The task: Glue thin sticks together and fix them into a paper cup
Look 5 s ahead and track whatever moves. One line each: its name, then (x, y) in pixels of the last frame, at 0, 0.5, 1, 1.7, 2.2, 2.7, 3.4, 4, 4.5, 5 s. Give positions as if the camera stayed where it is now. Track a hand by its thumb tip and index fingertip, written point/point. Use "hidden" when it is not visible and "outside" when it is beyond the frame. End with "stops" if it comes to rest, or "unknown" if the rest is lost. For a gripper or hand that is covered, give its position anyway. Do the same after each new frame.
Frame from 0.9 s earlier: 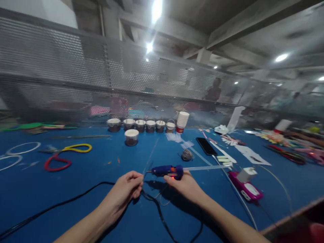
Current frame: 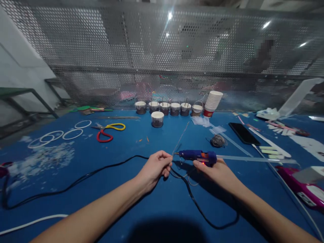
blue hot glue gun: (199, 157) (198, 159) (198, 159) (199, 158) (197, 159) (198, 157) (206, 142) stops
right hand: (193, 161)/(194, 171) (193, 163)/(192, 170) (193, 163)/(193, 171) (194, 163)/(200, 175) (193, 164)/(198, 175) (194, 163)/(203, 174) (202, 143)/(200, 144) (182, 166)/(182, 168) (172, 160)/(171, 164) (175, 161)/(175, 164)

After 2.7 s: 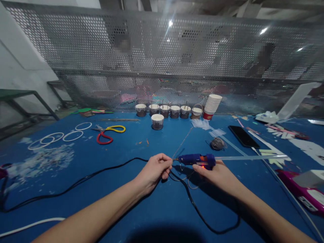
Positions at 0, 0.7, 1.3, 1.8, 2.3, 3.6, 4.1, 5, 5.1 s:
blue hot glue gun: (198, 160) (206, 145) stops
right hand: (194, 166)/(203, 177) (202, 146)/(200, 147) (182, 169)/(182, 171) (172, 163)/(171, 167) (175, 164)/(175, 167) (176, 166)/(178, 168) (176, 165)/(179, 167) (177, 166)/(176, 166) (177, 166)/(176, 167)

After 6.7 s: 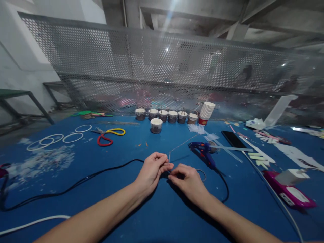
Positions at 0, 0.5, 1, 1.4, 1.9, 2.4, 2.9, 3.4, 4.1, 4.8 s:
blue hot glue gun: (202, 148) (202, 148) (201, 151) (195, 158) (195, 158) (193, 161) (195, 159) (193, 163) (200, 152) (197, 151)
right hand: (170, 176)/(169, 179) (202, 152)/(204, 152) (197, 156)/(196, 164) (189, 163)/(193, 174) (189, 163)/(191, 175) (189, 167)/(190, 178) (190, 166)/(190, 173) (189, 169)/(187, 173) (195, 156)/(197, 168) (182, 172)/(183, 176)

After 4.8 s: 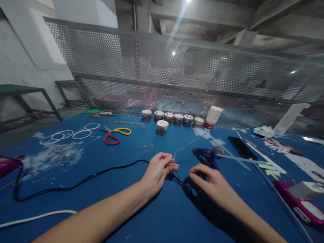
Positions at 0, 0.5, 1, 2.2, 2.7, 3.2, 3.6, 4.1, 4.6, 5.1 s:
thin stick with grey twine: (175, 154) (177, 155) (177, 156) (177, 158) (174, 155) (172, 153) (173, 153) (179, 155) (183, 158) (182, 158)
left hand: (172, 156)/(171, 158) (174, 158)/(172, 160) (175, 157)/(173, 158) (174, 161)/(172, 160) (172, 155)/(171, 155) (171, 153)/(168, 156) (170, 152)/(167, 155) (177, 155)/(173, 156) (181, 161)/(178, 162) (177, 163)/(178, 164)
right hand: (191, 175)/(191, 180) (192, 147)/(191, 151) (183, 158)/(182, 163) (174, 166)/(172, 169) (173, 167)/(173, 170) (177, 164)/(173, 169) (175, 166)/(176, 176) (187, 156)/(184, 157) (189, 153)/(187, 157) (190, 152)/(187, 156)

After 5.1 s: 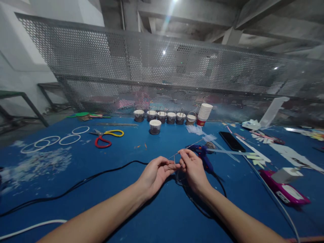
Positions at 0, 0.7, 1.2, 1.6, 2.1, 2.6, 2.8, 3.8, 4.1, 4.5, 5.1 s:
thin stick with grey twine: (174, 156) (170, 152) (170, 153) (170, 155) (169, 157) (170, 159) (171, 159) (171, 158) (171, 158) (166, 154) (168, 151)
left hand: (169, 161)/(170, 162) (168, 154)/(165, 157) (169, 157)/(165, 158) (169, 159)/(165, 160) (166, 158)/(163, 160) (172, 164)/(172, 166) (172, 164)/(173, 165) (171, 161)/(169, 162) (172, 161)/(168, 163) (167, 155)/(163, 157) (164, 151)/(162, 154)
right hand: (181, 150)/(179, 154) (172, 159)/(170, 164) (170, 161)/(171, 166) (169, 162)/(170, 167) (168, 164)/(168, 167) (168, 164)/(166, 167) (168, 165)/(166, 166) (171, 165)/(170, 166) (171, 165)/(170, 167) (170, 168)/(169, 172) (178, 152)/(173, 149)

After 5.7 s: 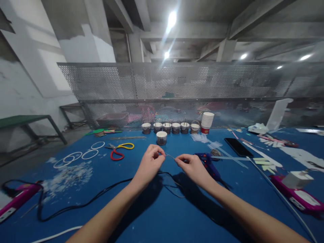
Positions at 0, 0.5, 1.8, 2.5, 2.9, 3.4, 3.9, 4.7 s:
thin stick with grey twine: (170, 156) (154, 163) (136, 173) (136, 173) (139, 177) (149, 180) (165, 164) (167, 184)
left hand: (163, 158)/(165, 158) (147, 166)/(153, 166) (138, 165)/(136, 167) (133, 173)/(136, 176) (135, 177)/(135, 182) (144, 182)/(139, 185) (138, 158)/(132, 162) (153, 164)/(150, 168)
right hand: (175, 159)/(173, 164) (155, 169)/(156, 171) (136, 174)/(135, 174) (137, 176)/(136, 180) (144, 178)/(146, 180) (155, 180)/(157, 183) (195, 173)/(195, 179) (199, 159)/(201, 166)

